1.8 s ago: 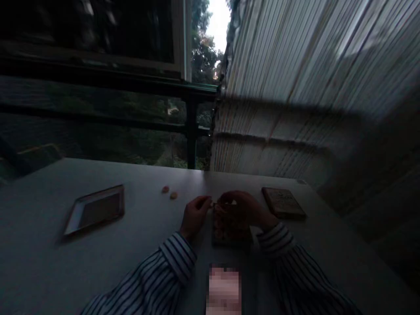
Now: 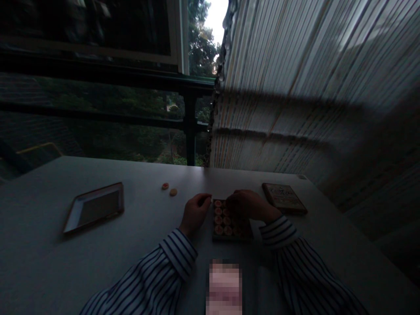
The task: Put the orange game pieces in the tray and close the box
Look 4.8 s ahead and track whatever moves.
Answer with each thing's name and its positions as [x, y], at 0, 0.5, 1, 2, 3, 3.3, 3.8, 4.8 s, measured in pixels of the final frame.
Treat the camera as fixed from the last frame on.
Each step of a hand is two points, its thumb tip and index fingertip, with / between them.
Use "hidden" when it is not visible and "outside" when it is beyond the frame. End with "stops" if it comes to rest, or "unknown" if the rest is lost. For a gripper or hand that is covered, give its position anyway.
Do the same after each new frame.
left hand: [211, 199]/[212, 196] [211, 199]/[212, 196] [211, 199]/[212, 196] [211, 199]/[212, 196] [211, 199]/[213, 196] [212, 200]/[212, 197] [214, 202]/[213, 200] [179, 196]/[179, 191]
right hand: [233, 205]/[228, 206] [232, 206]/[226, 206] [230, 205]/[227, 205] [230, 206]/[225, 204] [235, 200]/[228, 195] [234, 200]/[228, 195] [234, 199]/[228, 195] [231, 202]/[224, 199]

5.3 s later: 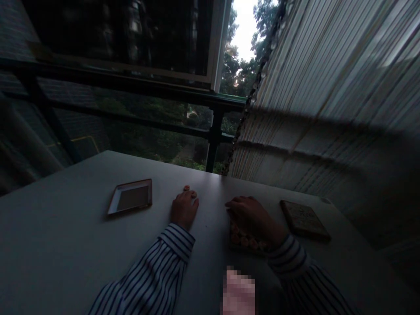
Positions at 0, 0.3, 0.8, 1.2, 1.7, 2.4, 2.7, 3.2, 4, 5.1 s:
round orange game piece: [194, 195] [193, 194] [193, 194] [193, 194] [196, 194] [205, 195] [211, 198] [214, 198] [231, 204] [233, 206]
left hand: [196, 200]/[196, 196] [196, 198]/[195, 195] [195, 195]/[194, 192] [194, 193]/[195, 192] [196, 193]/[197, 190] [205, 196]/[205, 191] [212, 202]/[211, 195] [215, 204]/[213, 196] [232, 207]/[231, 202] [233, 207]/[234, 206]
right hand: [231, 211]/[226, 209] [211, 210]/[207, 207] [210, 212]/[206, 209] [211, 212]/[206, 208] [214, 208]/[209, 203] [237, 203]/[232, 195] [243, 206]/[238, 199] [247, 208]/[241, 202] [250, 205]/[245, 200] [243, 210]/[237, 205]

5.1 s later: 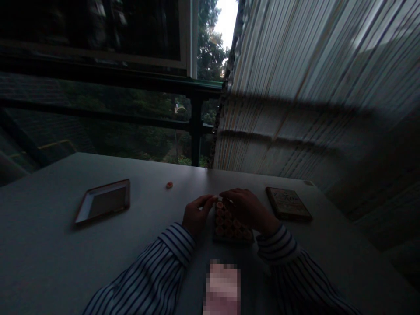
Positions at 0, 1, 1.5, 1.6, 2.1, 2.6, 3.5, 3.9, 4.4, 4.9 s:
round orange game piece: [215, 199] [217, 200] [218, 200] [218, 200] [219, 201] [226, 200] [239, 202] [239, 203] [239, 204] hidden
right hand: [225, 201]/[220, 197] [221, 203]/[217, 200] [223, 202]/[217, 201] [222, 205]/[218, 203] [222, 207]/[221, 204] [229, 204]/[227, 201] [240, 205]/[240, 205] stops

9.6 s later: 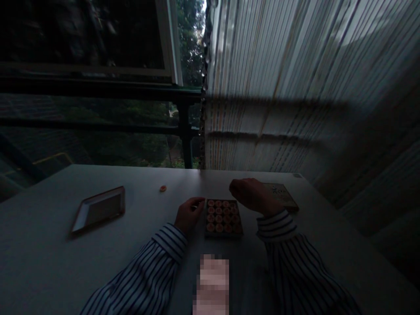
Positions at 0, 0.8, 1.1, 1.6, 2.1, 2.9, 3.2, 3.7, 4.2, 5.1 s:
round orange game piece: [163, 188] [163, 188] [163, 188] [161, 188] [162, 188] [163, 186] [165, 185] [171, 189] [184, 189] [214, 177]
left hand: [204, 202]/[205, 200] [181, 197]/[180, 200] [163, 194]/[164, 196] [160, 187]/[160, 184] [162, 188]/[163, 184] [161, 185]/[161, 180] [164, 186]/[164, 182] [170, 191]/[170, 187] [183, 191]/[183, 186] [216, 181]/[216, 168]
right hand: [234, 189]/[234, 191] [228, 192]/[229, 196] [224, 192]/[223, 198] [179, 198]/[177, 196] [175, 201]/[177, 202] [179, 200]/[176, 195] [185, 198]/[181, 193] [196, 200]/[190, 193] [212, 194]/[205, 187] [231, 181]/[226, 183]

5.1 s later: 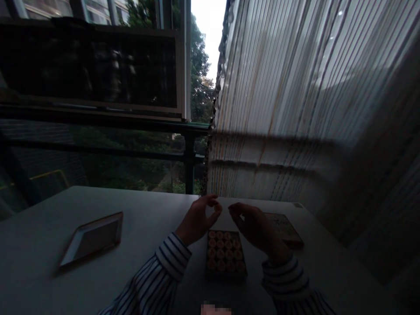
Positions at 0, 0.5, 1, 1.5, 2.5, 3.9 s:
round orange game piece: [217, 207] [223, 211] [224, 212] [225, 213] stops
left hand: [219, 211]/[219, 197] [223, 216]/[225, 200] [224, 218]/[225, 200] [225, 216]/[222, 207] [224, 212]/[222, 207] [224, 213]/[225, 215]
right hand: [233, 212]/[228, 213] [230, 212]/[228, 214] [226, 212]/[226, 212] [227, 212]/[227, 213] [229, 215]/[224, 211] [227, 222]/[224, 215]

